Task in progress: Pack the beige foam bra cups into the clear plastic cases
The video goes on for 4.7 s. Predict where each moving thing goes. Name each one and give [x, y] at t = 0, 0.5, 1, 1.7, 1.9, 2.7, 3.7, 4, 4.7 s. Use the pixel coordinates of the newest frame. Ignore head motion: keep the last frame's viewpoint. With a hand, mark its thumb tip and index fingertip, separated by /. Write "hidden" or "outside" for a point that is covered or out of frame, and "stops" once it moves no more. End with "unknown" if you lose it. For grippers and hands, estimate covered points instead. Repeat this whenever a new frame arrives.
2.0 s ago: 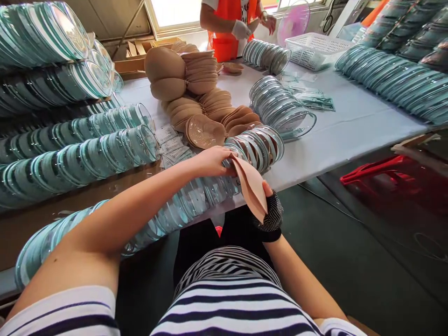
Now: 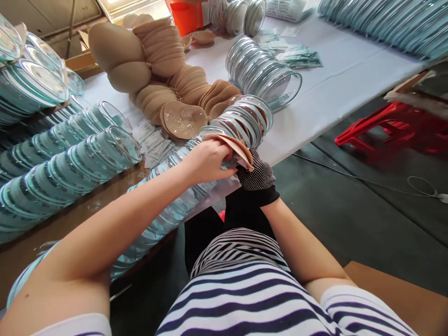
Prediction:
beige foam bra cup pair: [234, 148] [229, 151] [223, 148] [221, 148] [223, 147] [222, 148] hidden hidden hidden
clear plastic case: [221, 154] [218, 154] [215, 151] [215, 154] [216, 154] [217, 150] [221, 146] [221, 145] [201, 155]
left hand: [230, 163]/[230, 157] [231, 170]/[245, 158] [212, 163]/[205, 128] [212, 165]/[210, 133] [213, 167]/[213, 134] [220, 152]/[222, 142] [226, 163]/[218, 163] [225, 161]/[228, 140] [191, 213]/[193, 168]
right hand: [239, 163]/[241, 149] [239, 163]/[238, 153] [228, 157]/[229, 140] [229, 161]/[233, 160] [229, 159]/[232, 156] [230, 161]/[229, 163] [223, 163]/[223, 167] [228, 165]/[227, 160] [247, 103]/[252, 91]

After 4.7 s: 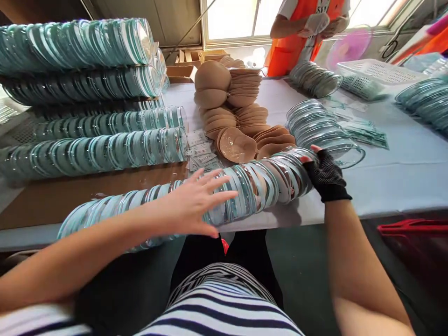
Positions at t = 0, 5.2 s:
beige foam bra cup pair: [244, 147] [236, 201]
left hand: [220, 233]/[239, 194] [232, 182]/[225, 187]
right hand: [303, 157]/[311, 148] [253, 167]/[246, 169]

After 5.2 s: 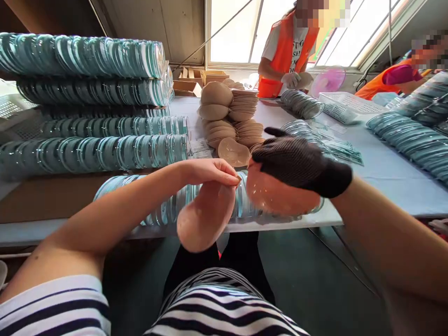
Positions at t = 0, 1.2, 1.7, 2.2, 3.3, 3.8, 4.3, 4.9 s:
beige foam bra cup pair: [238, 199] [231, 168] [134, 181] [112, 194] hidden [179, 169] [225, 147] [188, 176]
left hand: [239, 178]/[232, 183] [213, 146]/[228, 146] [141, 181]/[135, 164] [143, 181]/[141, 187] unknown
right hand: [257, 166]/[250, 169] [235, 150]/[233, 141] unknown

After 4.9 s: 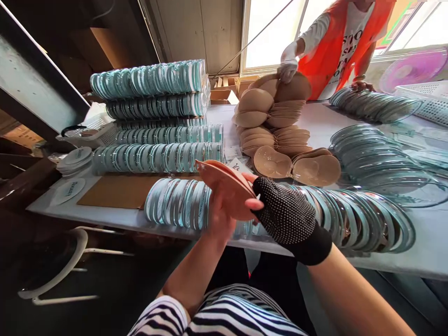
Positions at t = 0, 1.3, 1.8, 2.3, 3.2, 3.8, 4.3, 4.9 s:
beige foam bra cup pair: [228, 189] [222, 196] [240, 184] [235, 210] [281, 242] [304, 259] [298, 237] [293, 216]
white printed card: hidden [282, 179] [241, 180] [236, 214] hidden hidden hidden hidden
clear plastic case: hidden hidden hidden hidden [294, 206] [286, 213] [286, 210] [287, 209]
left hand: [221, 181]/[232, 173] [220, 182]/[226, 180] [239, 181]/[239, 176] [246, 207]/[238, 202] [278, 217]/[287, 214] [289, 213]/[292, 212] [283, 219]/[313, 195] [279, 216]/[306, 200]
right hand: [246, 192]/[244, 171] [284, 198]/[277, 185] [260, 188]/[265, 172] [254, 271]/[258, 195] unknown

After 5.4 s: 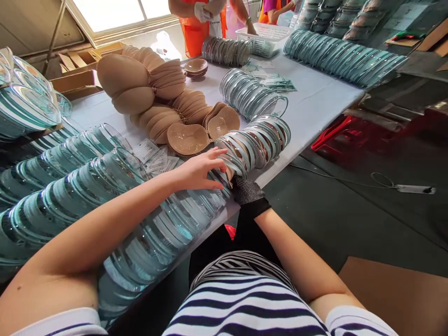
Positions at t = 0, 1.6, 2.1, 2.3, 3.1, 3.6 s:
beige foam bra cup pair: [204, 132] [206, 134] [198, 120] [199, 139] [208, 199] [205, 199]
left hand: [221, 186]/[222, 174] [199, 234]/[214, 197] [186, 157]/[165, 108] [181, 143]/[182, 137] [198, 189]/[198, 192] [205, 170]/[211, 186]
right hand: [231, 183]/[230, 183] [219, 127]/[210, 117] [185, 101]/[185, 107] unknown

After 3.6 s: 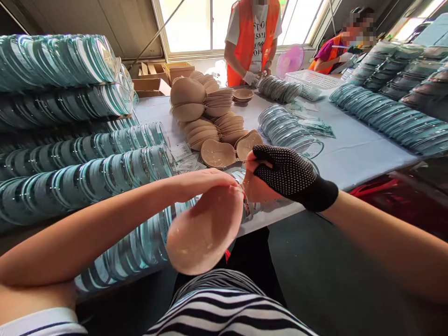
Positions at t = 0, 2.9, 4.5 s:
beige foam bra cup pair: [227, 210] [182, 244] [106, 220]
left hand: [238, 186]/[238, 201] [193, 219]/[203, 215] [105, 217]/[102, 205]
right hand: [248, 164]/[244, 165] [192, 292]/[181, 287] [173, 148]/[179, 148]

